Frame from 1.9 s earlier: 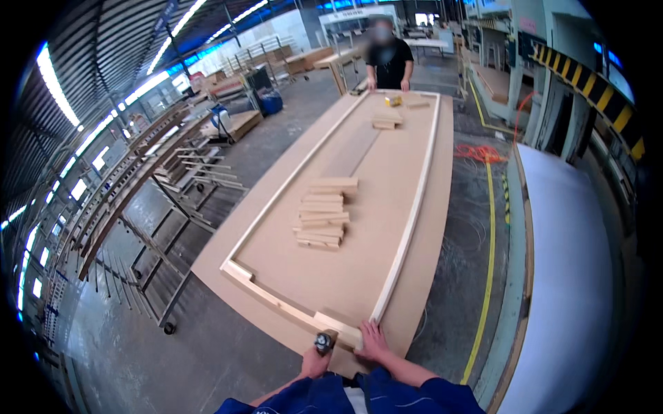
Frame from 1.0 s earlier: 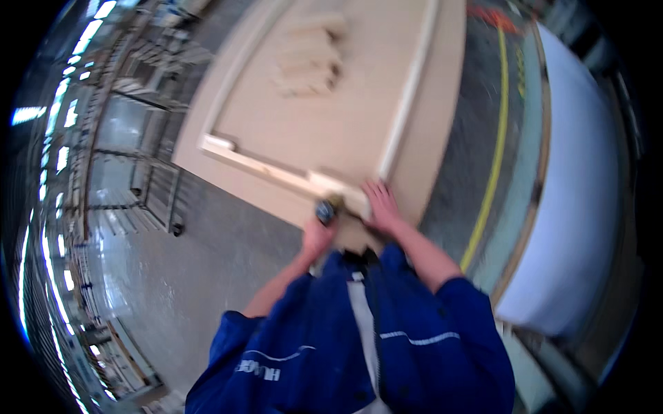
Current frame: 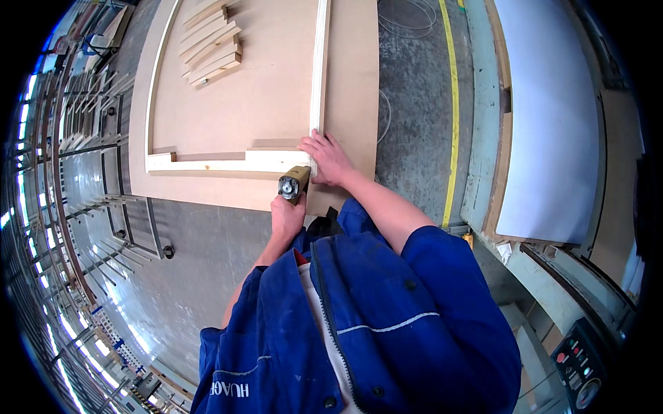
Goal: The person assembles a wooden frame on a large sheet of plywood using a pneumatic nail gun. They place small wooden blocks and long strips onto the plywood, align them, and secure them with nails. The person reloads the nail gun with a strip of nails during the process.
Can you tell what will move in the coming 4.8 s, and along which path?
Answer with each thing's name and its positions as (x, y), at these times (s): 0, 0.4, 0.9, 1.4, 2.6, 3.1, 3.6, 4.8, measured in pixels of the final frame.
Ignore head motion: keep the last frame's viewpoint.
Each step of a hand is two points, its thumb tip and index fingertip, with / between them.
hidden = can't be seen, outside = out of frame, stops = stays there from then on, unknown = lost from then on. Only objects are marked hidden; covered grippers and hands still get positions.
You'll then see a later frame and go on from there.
yellow pneumatic nail gun: (294, 183) (294, 186) (257, 200) (245, 171) (249, 174) (295, 303) (262, 286) (151, 181)
rectangular wooden frame: (228, 165) (228, 165) (228, 165) (228, 165) (228, 165) (228, 165) (214, 154) (199, 155)
left hand: (303, 193)/(297, 195) (303, 196)/(296, 197) (271, 209)/(266, 207) (235, 174)/(244, 162) (248, 187)/(249, 175) (301, 307)/(300, 312) (274, 286)/(276, 290) (159, 185)/(151, 182)
right hand: (315, 180)/(301, 145) (315, 179)/(301, 145) (309, 177)/(302, 146) (301, 159)/(300, 145) (303, 168)/(299, 143) (321, 173)/(306, 138) (330, 161)/(330, 128) (265, 167)/(274, 136)

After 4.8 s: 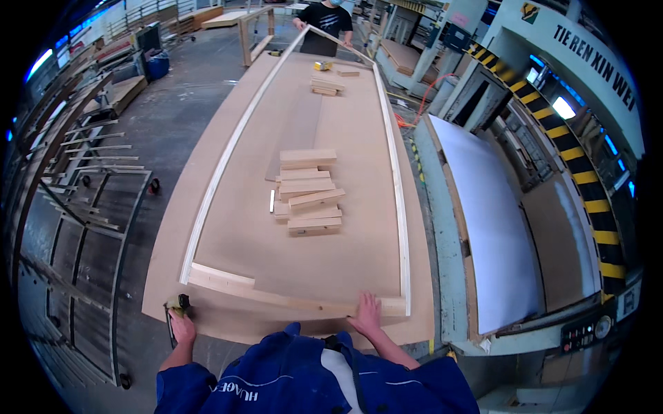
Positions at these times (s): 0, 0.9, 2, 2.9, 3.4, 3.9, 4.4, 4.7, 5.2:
rectangular wooden frame: (295, 301) (445, 152) outside stops
left hand: (184, 316)/(171, 308) (258, 310)/(253, 285) (275, 318)/(271, 283) (233, 409)/(224, 404) outside outside (166, 413)/(170, 413) (103, 382)/(106, 382) unknown
right hand: (350, 317)/(363, 292) (402, 214)/(413, 208) (375, 343)/(383, 342) (359, 364)/(357, 365) (337, 346)/(337, 345) (272, 376)/(276, 373) (163, 351)/(167, 353) (141, 331)/(145, 334) (151, 307)/(157, 310)

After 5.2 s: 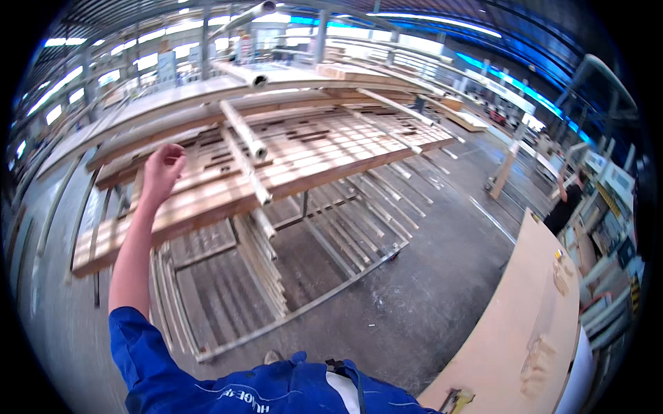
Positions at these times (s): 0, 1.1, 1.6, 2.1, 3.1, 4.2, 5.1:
long wooden strip: (259, 91) (267, 102) (363, 152) (360, 212) outside outside (484, 380)
long wooden strip: (259, 86) (265, 96) (358, 143) (349, 197) outside outside (481, 377)
short wooden strip: (357, 75) (371, 78) (468, 122) (426, 119) (497, 370) (523, 383) (556, 346)
short wooden strip: (351, 70) (366, 75) (456, 116) (410, 113) (487, 360) (516, 377) (547, 334)
left hand: (180, 156)/(178, 151) (169, 126)/(175, 113) (135, 291)/(145, 216) unknown
right hand: (386, 383)/(383, 386) (368, 378)/(371, 378) (399, 239)/(384, 235) (407, 126)/(381, 112) (457, 399)/(445, 387) outside outside

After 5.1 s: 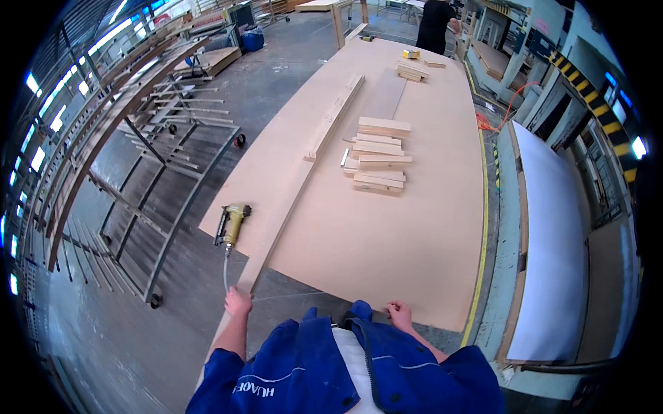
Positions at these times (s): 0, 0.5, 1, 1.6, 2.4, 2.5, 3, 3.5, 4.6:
short wooden strip: (338, 116) (335, 111) (337, 109) (345, 117) (340, 137) stops
short wooden strip: (331, 114) (331, 112) (331, 112) (331, 112) (331, 116) (328, 117) (341, 118) (364, 130) (377, 64)
left hand: (250, 296)/(235, 288) (306, 219)/(299, 203) (321, 163)/(311, 158) (330, 168)/(324, 161) (309, 162)/(301, 150) (308, 162)/(303, 154) (319, 158)/(320, 159) (348, 155)/(348, 159) (328, 165)/(327, 165)
right hand: (388, 305)/(387, 304) (402, 280)/(426, 272) (389, 289)/(425, 275) (388, 290)/(427, 276) (389, 288)/(427, 274) (388, 288)/(426, 275) (386, 287)/(425, 276) (385, 291)/(422, 279) (389, 292)/(423, 275)

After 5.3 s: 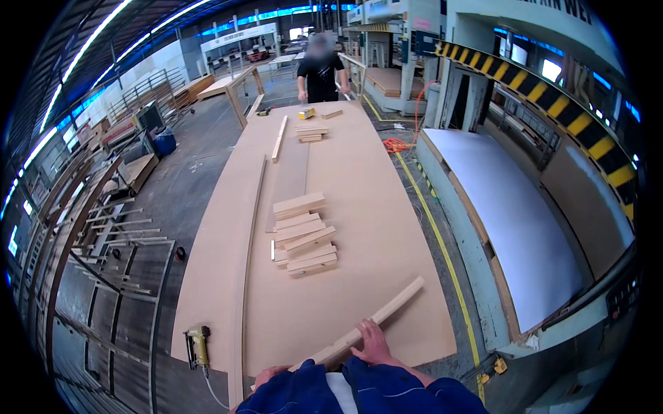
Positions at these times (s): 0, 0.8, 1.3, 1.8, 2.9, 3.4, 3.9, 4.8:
long wooden strip: (246, 254) (246, 283) (245, 265) (247, 233) (230, 279) (301, 258) (314, 285) (331, 246)
long wooden strip: (238, 254) (237, 284) (234, 266) (233, 234) (239, 242) stops
short wooden strip: (354, 335) (366, 355) (362, 358) (362, 352) (351, 355) stops
left hand: (292, 374)/(289, 367) outside outside (234, 278)/(220, 274) (236, 409)/(236, 412) (251, 390)/(250, 393) (264, 407)/(265, 410) (313, 299)/(316, 302)
right hand: (353, 350)/(358, 325) (370, 361)/(363, 352) (369, 359)/(362, 354) (352, 358)/(348, 353) (217, 353)/(216, 355) (269, 307)/(279, 301) (315, 289)/(320, 282) (324, 301)/(319, 299)

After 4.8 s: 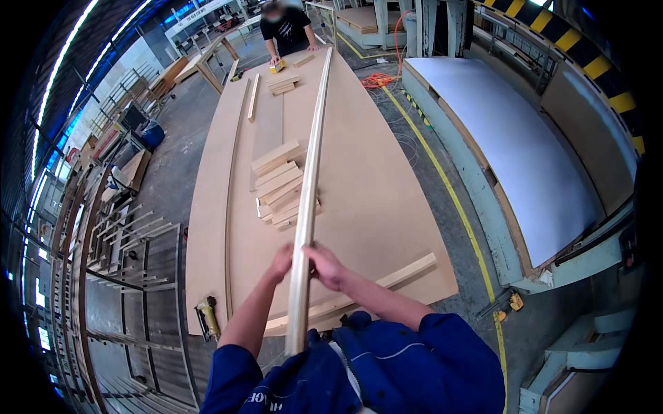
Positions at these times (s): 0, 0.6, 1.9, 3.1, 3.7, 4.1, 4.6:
long wooden strip: (309, 191) (382, 170) (356, 155) stops
long wooden strip: (229, 197) (229, 197) (224, 227) (230, 198) (236, 229) (232, 230) (227, 206)
short wooden strip: (354, 299) (339, 317) (335, 317) (322, 308) (328, 304) stops
left hand: (298, 249)/(304, 251) (320, 321)/(326, 313) (249, 374)/(234, 366) (234, 303)/(227, 296) (237, 306)/(230, 296) (242, 324)/(240, 307) (242, 323)/(241, 310)
right hand: (300, 250)/(297, 248) (411, 252)/(417, 224) (343, 315)/(339, 308) (319, 310)/(314, 304) (332, 303)/(322, 296) (333, 308)/(323, 301) (331, 309)/(323, 302)

